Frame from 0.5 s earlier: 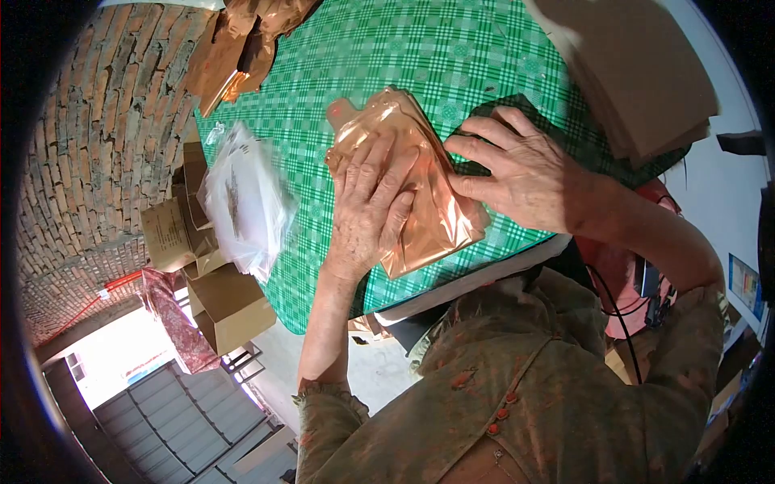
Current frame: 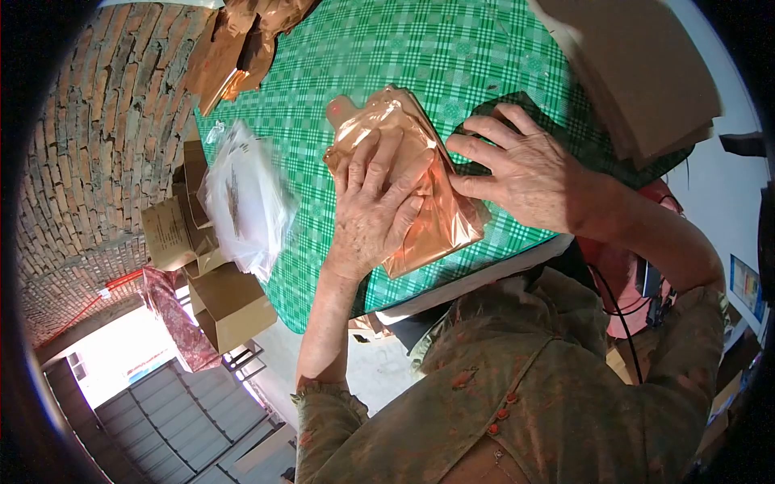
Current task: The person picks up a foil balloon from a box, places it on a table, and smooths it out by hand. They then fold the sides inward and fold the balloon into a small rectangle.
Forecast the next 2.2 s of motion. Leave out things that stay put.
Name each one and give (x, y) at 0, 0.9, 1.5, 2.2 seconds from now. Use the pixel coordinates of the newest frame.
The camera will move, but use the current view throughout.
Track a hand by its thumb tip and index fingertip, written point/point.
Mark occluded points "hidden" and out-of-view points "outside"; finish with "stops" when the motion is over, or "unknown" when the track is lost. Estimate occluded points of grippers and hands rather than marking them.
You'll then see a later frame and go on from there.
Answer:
right hand: (484, 193)/(459, 175) (484, 194)/(469, 177) (494, 213)/(475, 199) (491, 244)/(473, 207)

